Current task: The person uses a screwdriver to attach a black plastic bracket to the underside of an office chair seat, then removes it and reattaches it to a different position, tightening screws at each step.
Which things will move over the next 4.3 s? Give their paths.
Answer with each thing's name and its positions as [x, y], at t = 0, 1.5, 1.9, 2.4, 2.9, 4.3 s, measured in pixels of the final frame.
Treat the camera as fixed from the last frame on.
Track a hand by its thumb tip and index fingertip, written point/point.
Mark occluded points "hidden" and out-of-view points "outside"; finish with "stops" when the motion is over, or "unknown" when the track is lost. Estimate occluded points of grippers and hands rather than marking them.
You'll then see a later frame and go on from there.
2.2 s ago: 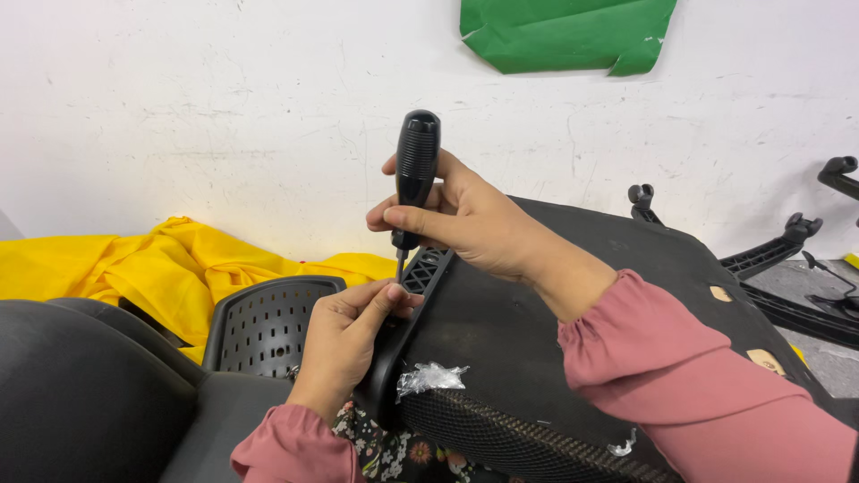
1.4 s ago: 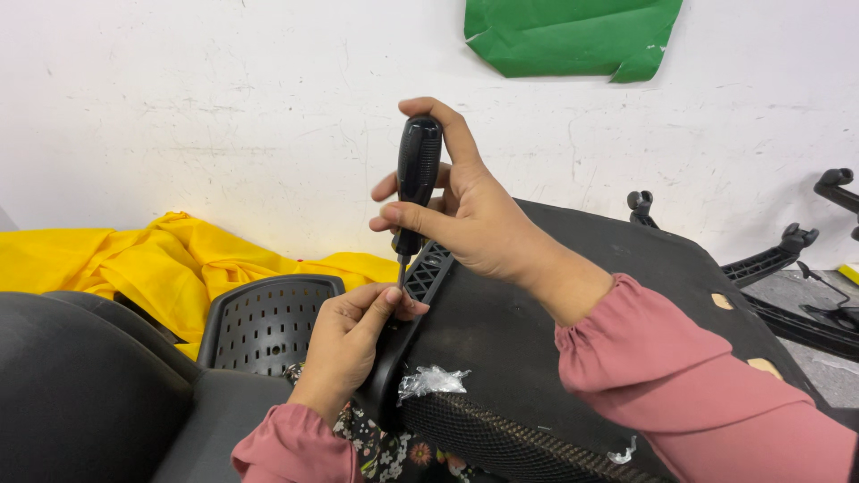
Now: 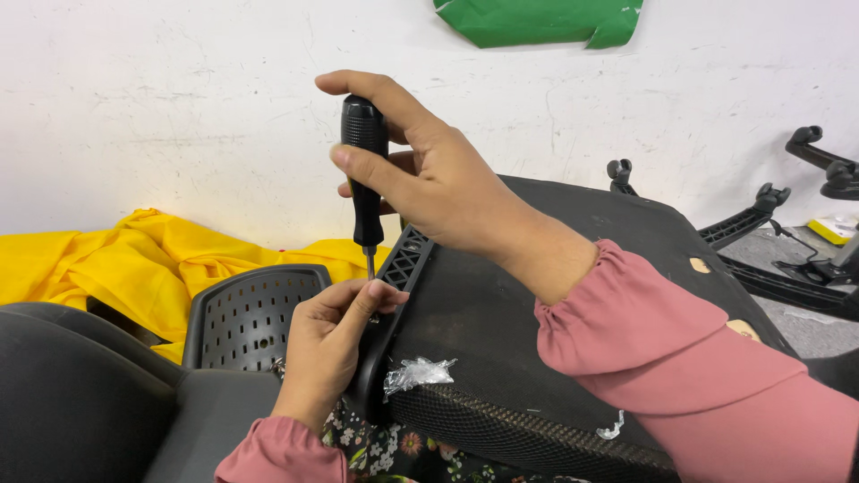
black-handled screwdriver: [365, 181] [386, 192] [373, 187] [393, 178] [394, 180] [450, 169]
left hand: [378, 285]/[396, 290] [370, 287]/[398, 290] [373, 284]/[401, 290] [368, 290]/[370, 252] [363, 292]/[385, 276] [369, 293]/[387, 278]
right hand: [343, 170]/[330, 93] [344, 170]/[344, 133] [364, 133]/[314, 80] [373, 121]/[365, 79] [377, 128]/[368, 90] [461, 105]/[464, 76]

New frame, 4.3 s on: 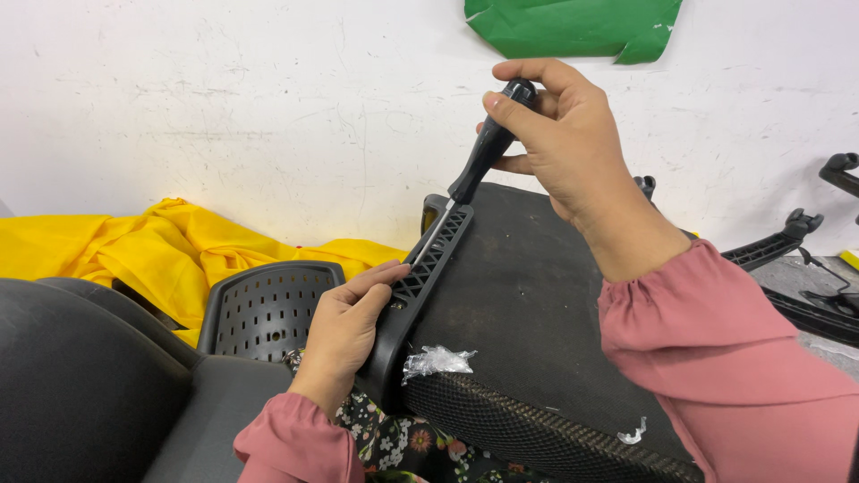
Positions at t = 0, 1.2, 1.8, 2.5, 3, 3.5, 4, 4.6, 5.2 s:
black-handled screwdriver: [476, 165] [437, 178] [422, 182] [410, 177] [397, 197] [389, 196] [385, 201] [380, 189] [384, 196]
left hand: [388, 286]/[407, 272] [384, 288]/[404, 276] [382, 292]/[402, 279] [398, 236]/[412, 229] [383, 247]/[407, 259] [376, 248]/[403, 262] [372, 248]/[403, 263] [376, 231]/[418, 250] [359, 225]/[399, 279]
right hand: [491, 101]/[495, 74] [433, 120]/[429, 81] [401, 143]/[401, 95] [410, 125]/[388, 73] [387, 167]/[377, 109] [392, 157]/[358, 91] [362, 163]/[346, 103] [349, 132]/[317, 72] [371, 167]/[337, 105]

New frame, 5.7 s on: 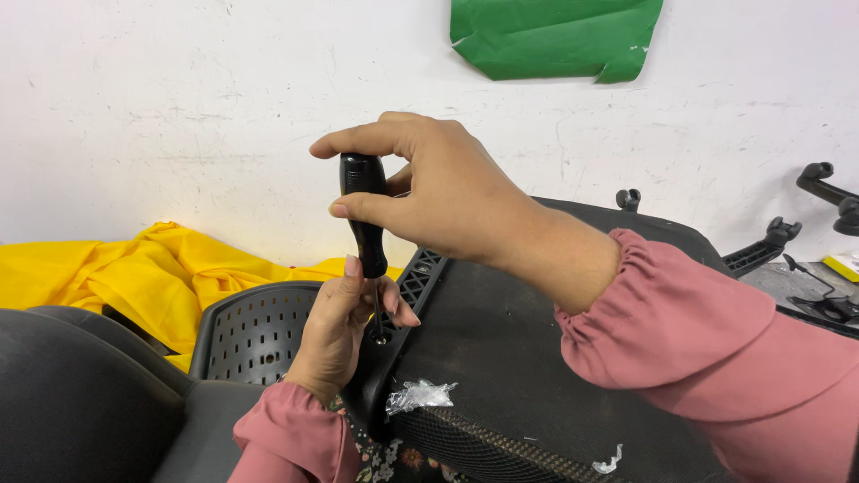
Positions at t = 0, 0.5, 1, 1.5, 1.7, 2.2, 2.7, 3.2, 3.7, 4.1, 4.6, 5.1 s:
left hand: [345, 257]/[390, 306] [346, 256]/[410, 290] [346, 255]/[407, 293] [341, 255]/[408, 291] [340, 254]/[411, 288] [329, 253]/[409, 297] [339, 252]/[409, 308] [349, 252]/[406, 311] [343, 256]/[400, 306] [339, 253]/[397, 313] [335, 251]/[375, 321] [331, 250]/[369, 325]
right hand: [338, 210]/[315, 150] [340, 178]/[299, 129] [342, 191]/[316, 150] [313, 195]/[297, 127] [341, 178]/[324, 132] [340, 190]/[307, 156] [331, 198]/[313, 159] [328, 186]/[327, 139] [328, 191]/[313, 151] [315, 199]/[314, 149] [336, 178]/[308, 153] [324, 192]/[310, 151]

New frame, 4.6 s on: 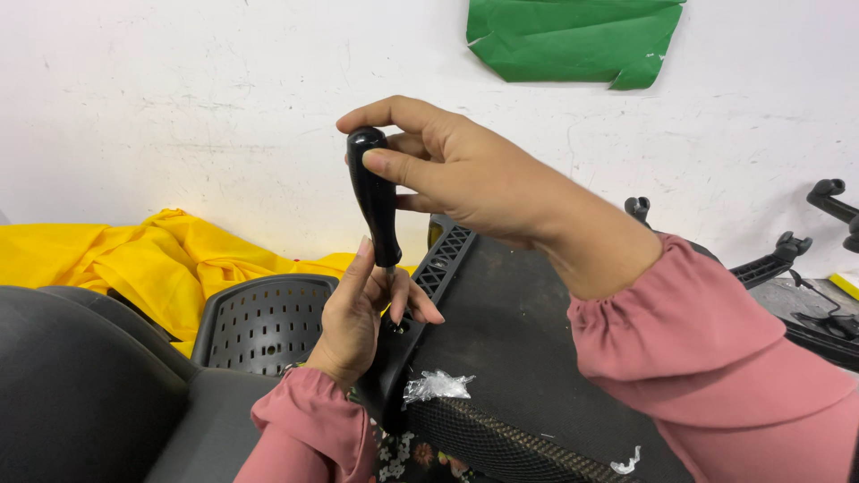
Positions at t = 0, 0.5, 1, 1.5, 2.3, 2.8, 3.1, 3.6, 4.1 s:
black-handled screwdriver: [380, 219] [375, 222] [374, 227] [391, 224] [383, 214] [384, 221] [382, 220] [400, 214] [396, 213]
left hand: [355, 239]/[391, 311] [351, 238]/[385, 316] [348, 241]/[384, 320] [366, 233]/[379, 310] [369, 233]/[418, 275] [366, 277]/[392, 273] [363, 276]/[390, 273] [353, 237]/[392, 257] [389, 249]/[393, 224]
right hand: [370, 165]/[340, 138] [356, 178]/[342, 137] [342, 185]/[348, 137] [364, 166]/[342, 107] [348, 159]/[334, 128] [371, 178]/[345, 138] [362, 185]/[345, 143] [362, 173]/[371, 122] [388, 178]/[367, 124]

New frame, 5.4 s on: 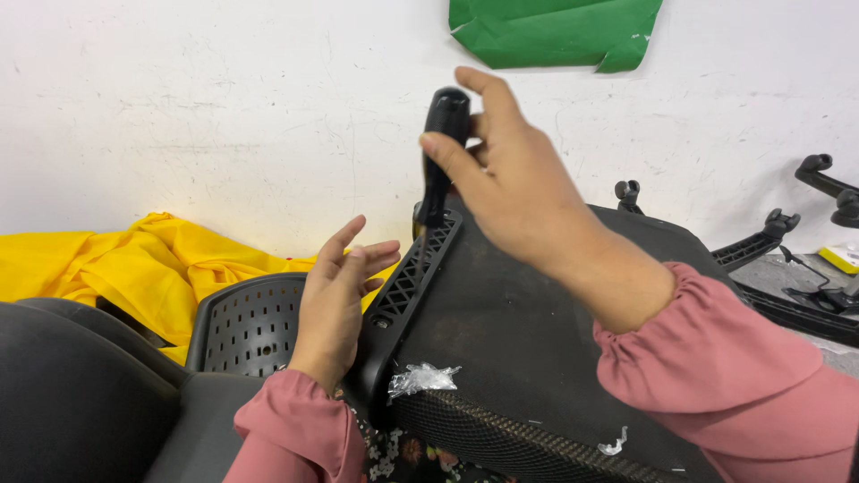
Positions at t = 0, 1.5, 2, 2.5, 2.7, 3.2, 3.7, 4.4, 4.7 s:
black-handled screwdriver: [438, 177] [754, 319] [738, 319] [724, 310] [719, 306] [707, 297] [682, 299] [526, 325] [505, 345]
black chair seat with armrest bracket: [564, 335] [540, 334] [526, 333] [529, 333] [528, 332] [523, 339] [526, 351] [513, 376] [517, 386]
left hand: [356, 250]/[362, 225] [372, 349]/[333, 321] [357, 347]/[314, 325] [364, 338]/[314, 330] [367, 335]/[336, 353] [359, 349]/[336, 360] [367, 361]/[331, 322] [367, 364]/[351, 325] [372, 365]/[357, 333]
right hand: [430, 140]/[460, 71] [687, 283]/[700, 291] [669, 276]/[690, 304] [666, 279]/[685, 321] [665, 275]/[664, 309] [662, 286]/[716, 298] [639, 297]/[640, 272] [489, 336]/[481, 320] [467, 356]/[460, 337]

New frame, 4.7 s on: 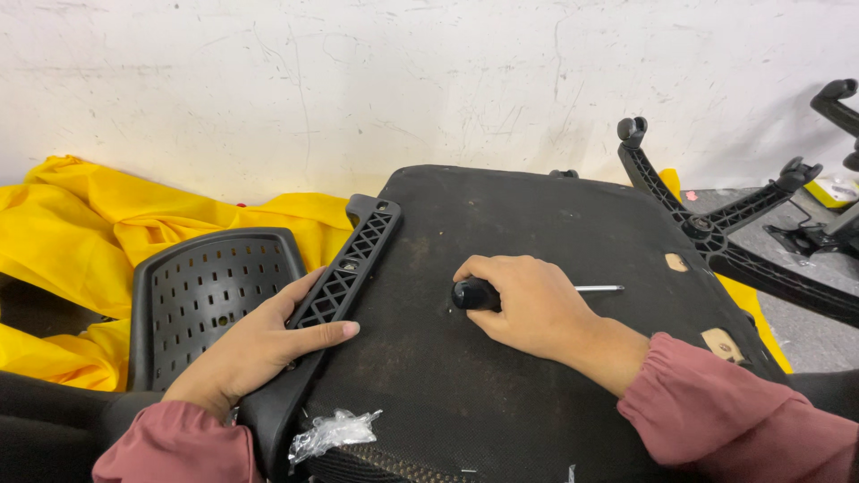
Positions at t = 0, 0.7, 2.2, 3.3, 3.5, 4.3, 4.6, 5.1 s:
black-handled screwdriver: [517, 293] [467, 323] [411, 332] [374, 330] [367, 332] [380, 348] [379, 350] [393, 343]
black chair seat with armrest bracket: [517, 329] [538, 338] [553, 308] stops
black plastic loop armrest: hidden hidden [296, 330] [284, 342] [281, 346] [276, 350] [279, 354] [311, 331]
left hand: [356, 323]/[331, 278] [322, 299]/[311, 282] [212, 391]/[203, 414] [238, 423]/[219, 452] [243, 425]/[222, 454] [253, 426]/[228, 456] [257, 426]/[231, 455] [269, 406]/[236, 428]
right hand: [470, 307]/[461, 283] [388, 360]/[413, 311] [357, 385]/[351, 327] [336, 382]/[325, 315] [331, 383]/[318, 315] [352, 378]/[334, 324] [357, 374]/[338, 329] [357, 397]/[344, 327]

